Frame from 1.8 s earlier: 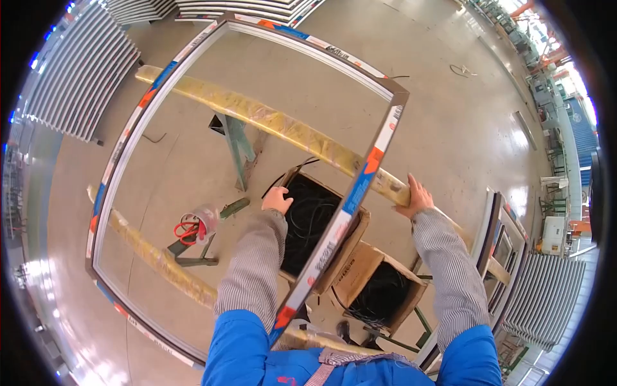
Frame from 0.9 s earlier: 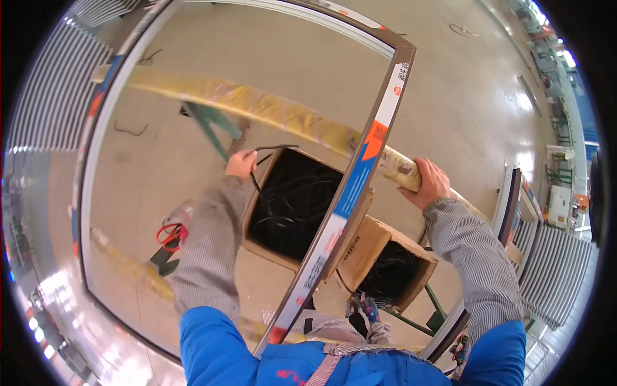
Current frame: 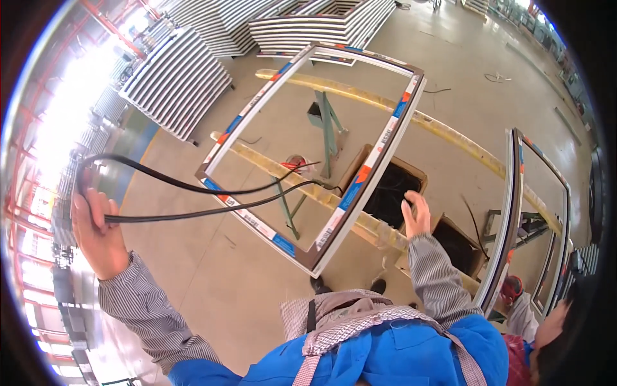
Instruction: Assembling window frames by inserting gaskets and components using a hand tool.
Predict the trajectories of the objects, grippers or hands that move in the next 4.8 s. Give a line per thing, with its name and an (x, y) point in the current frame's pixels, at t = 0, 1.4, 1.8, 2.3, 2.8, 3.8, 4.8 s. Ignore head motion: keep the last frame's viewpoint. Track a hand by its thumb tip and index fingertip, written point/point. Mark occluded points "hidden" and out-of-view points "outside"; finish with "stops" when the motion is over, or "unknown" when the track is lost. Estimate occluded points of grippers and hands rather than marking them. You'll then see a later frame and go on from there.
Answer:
black rubber gasket strip: (159, 218) (161, 186) (168, 201) (218, 145) (201, 149) (246, 224) (248, 218)
left hand: (77, 196)/(89, 170) (100, 138)/(102, 137) (143, 168)/(143, 165) (201, 207)/(208, 214) (200, 218)/(202, 228) (204, 214)/(210, 211) (206, 211)/(214, 207)
right hand: (405, 204)/(409, 195) (311, 210)/(299, 200) (230, 200)/(227, 196) (195, 192)/(195, 193) (201, 214)/(202, 212) (293, 248)/(295, 251) (307, 246)/(306, 244)

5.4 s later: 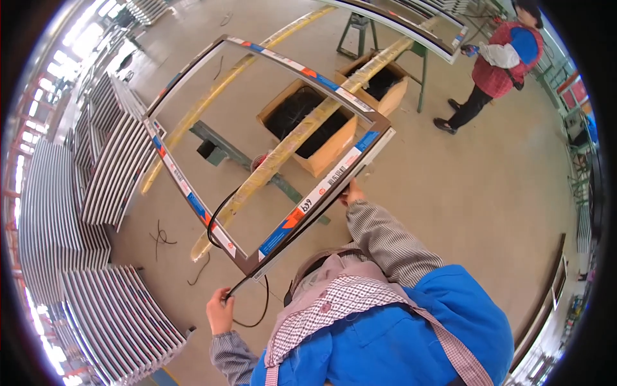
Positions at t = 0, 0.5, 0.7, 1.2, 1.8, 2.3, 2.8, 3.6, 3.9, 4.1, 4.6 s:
black rubber gasket strip: (260, 269) (250, 276) (224, 204) (224, 204) (223, 190) (208, 209) stops
red-handled scissors: (260, 162) (260, 162) (260, 162) (260, 162) (260, 162) (265, 174) (248, 141) (343, 241) (357, 256) (364, 260) (364, 279)
red double-wheeled roller tool: hidden hidden (262, 160) (262, 160) (262, 160) (264, 165) (246, 146) (319, 225) (368, 161) (352, 172) (307, 223)
left hand: (233, 299)/(229, 290) (228, 284)/(221, 278) (236, 263)/(225, 258) (268, 226)/(257, 222) (269, 226)/(260, 222) (269, 226)/(260, 223) (270, 218)/(264, 217) (322, 231)/(321, 225) (328, 250)/(326, 245) (334, 262)/(334, 257) (336, 288)/(335, 283)
right hand: (352, 177)/(342, 183) (339, 199)/(343, 215) (299, 147)/(301, 160) (272, 169)/(272, 165) (257, 144)/(253, 142) (278, 173)/(269, 178) (257, 146)/(254, 144) (348, 222)/(337, 217) (379, 151)/(363, 157) (359, 163)/(347, 173) (314, 211)/(304, 223)

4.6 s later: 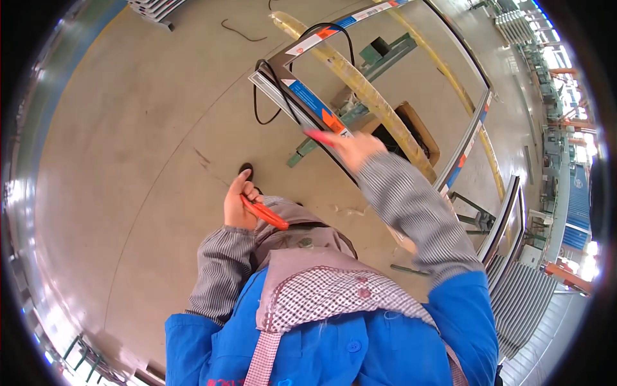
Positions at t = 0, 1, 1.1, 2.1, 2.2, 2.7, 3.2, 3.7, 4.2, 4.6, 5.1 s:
black rubber gasket strip: (270, 75) (270, 75) (270, 75) (350, 41) (356, 60) (304, 2) (303, 44) (345, 4) (247, 88) stops
red-handled scissors: (256, 207) (221, 126) (221, 126) (306, 16) (324, 15) outside outside (230, 27) (212, 50) (224, 48) (227, 49)
red double-wheeled roller tool: (328, 140) (279, 89) (275, 86) (380, 146) (376, 160) (314, 154) (307, 73) (302, 68) stops
left hand: (244, 174)/(250, 173) (218, 108)/(225, 109) (216, 107)/(224, 108) (330, 34)/(333, 30) (344, 42)/(348, 41) outside outside (262, 34)/(269, 46) (244, 90)/(247, 96) (244, 88)/(240, 94) (240, 89)/(240, 92)
right hand: (340, 149)/(325, 137) (293, 96)/(289, 88) (292, 94)/(289, 86) (376, 159)/(373, 155) (367, 170)/(366, 167) (300, 162)/(301, 161) (295, 94)/(314, 88) (211, 43)/(224, 51) (215, 56)/(211, 42) (225, 62)/(225, 40) (231, 60)/(227, 41)

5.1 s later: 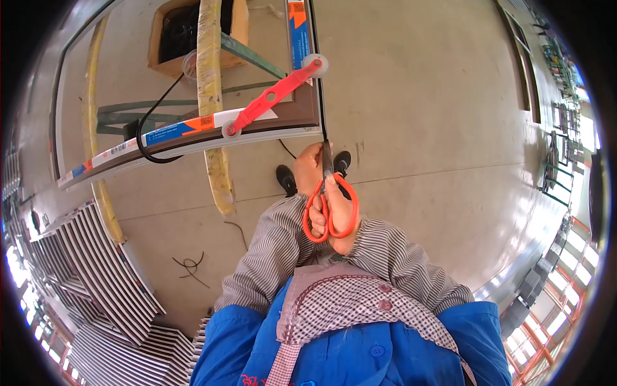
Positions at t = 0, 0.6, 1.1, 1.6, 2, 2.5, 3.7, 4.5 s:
black rubber gasket strip: (325, 141) (327, 142) (330, 139) (330, 138) (323, 147) (324, 137) (309, 133) (290, 137)
red-handled scissors: (330, 193) (381, 174) (371, 169) (371, 162) (352, 181) (342, 172) (280, 168) (303, 173)
left hand: (328, 150)/(326, 148) (328, 148)/(331, 139) (329, 143)/(327, 135) (329, 144)/(326, 135) (311, 161)/(320, 151) (310, 138)/(312, 134) (297, 138)/(285, 138) (288, 144)/(273, 144)
right hand: (334, 175)/(320, 206) (378, 174)/(383, 192) (363, 164)/(377, 187) (364, 171)/(378, 176) (358, 179)/(355, 165) (318, 116)/(327, 121) (312, 137)/(320, 142) (306, 135)/(314, 136)

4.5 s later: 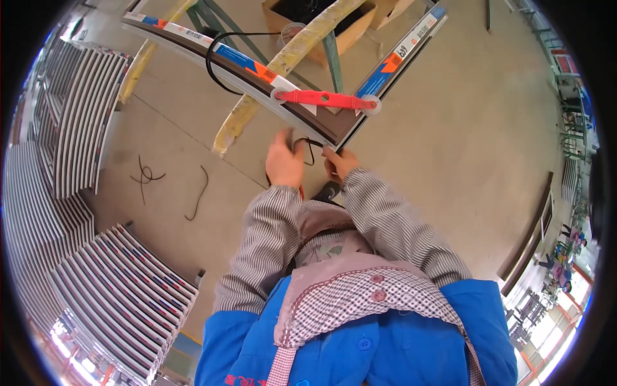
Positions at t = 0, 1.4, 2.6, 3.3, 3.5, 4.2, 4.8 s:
black rubber gasket strip: (308, 142) (214, 73) (92, 61) (106, 29) (104, 29) (120, 21) (140, 19)
red-handled scissors: (295, 174) (238, 106) (106, 75) (116, 48) (112, 48) (119, 41) (129, 39)
red double-wheeled roller tool: (325, 99) (338, 151) (194, 48) (167, 33) (203, 58) (172, 32) (132, 26)
left hand: (303, 145)/(293, 135) (215, 72)/(217, 73) (89, 63)/(91, 60) (104, 28)/(108, 26) (104, 28)/(108, 25) (118, 20)/(123, 18) (134, 18)/(137, 22)
right hand: (321, 150)/(324, 157) (358, 162)/(330, 147) (199, 59)/(186, 52) (170, 33)/(156, 35) (205, 53)/(194, 56) (169, 18)/(167, 31) (122, 24)/(121, 26)

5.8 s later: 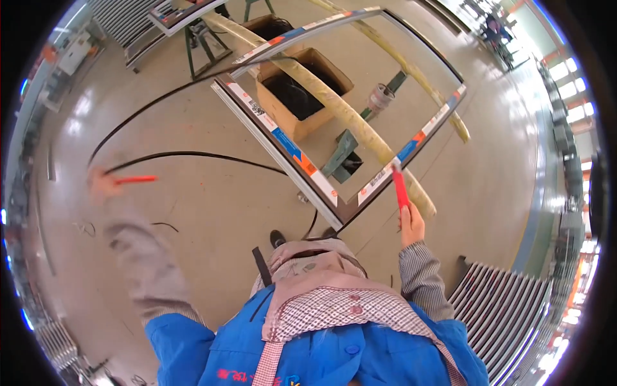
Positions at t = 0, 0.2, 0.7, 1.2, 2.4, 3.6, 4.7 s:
black rubber gasket strip: (164, 154) (140, 190) (247, 167) (333, 218) (326, 237) (324, 238) (330, 240)
red-handled scissors: (127, 179) (98, 241) (229, 235) (251, 238) (298, 255) (310, 276) (307, 258)
red double-wheeled roller tool: (401, 191) (359, 199) (333, 194) (338, 197) stops
left hand: (114, 183)/(113, 176) (117, 260)/(118, 253) (208, 207)/(212, 201) (253, 200)/(259, 194) (325, 245)/(321, 246) (318, 231)/(322, 231) (326, 242)/(327, 242)
right hand: (401, 206)/(401, 197) (369, 213)/(374, 200) (352, 202)/(363, 192) (352, 209)/(354, 214) (347, 227)/(338, 231) (302, 267)/(298, 273) (318, 252)/(294, 258)

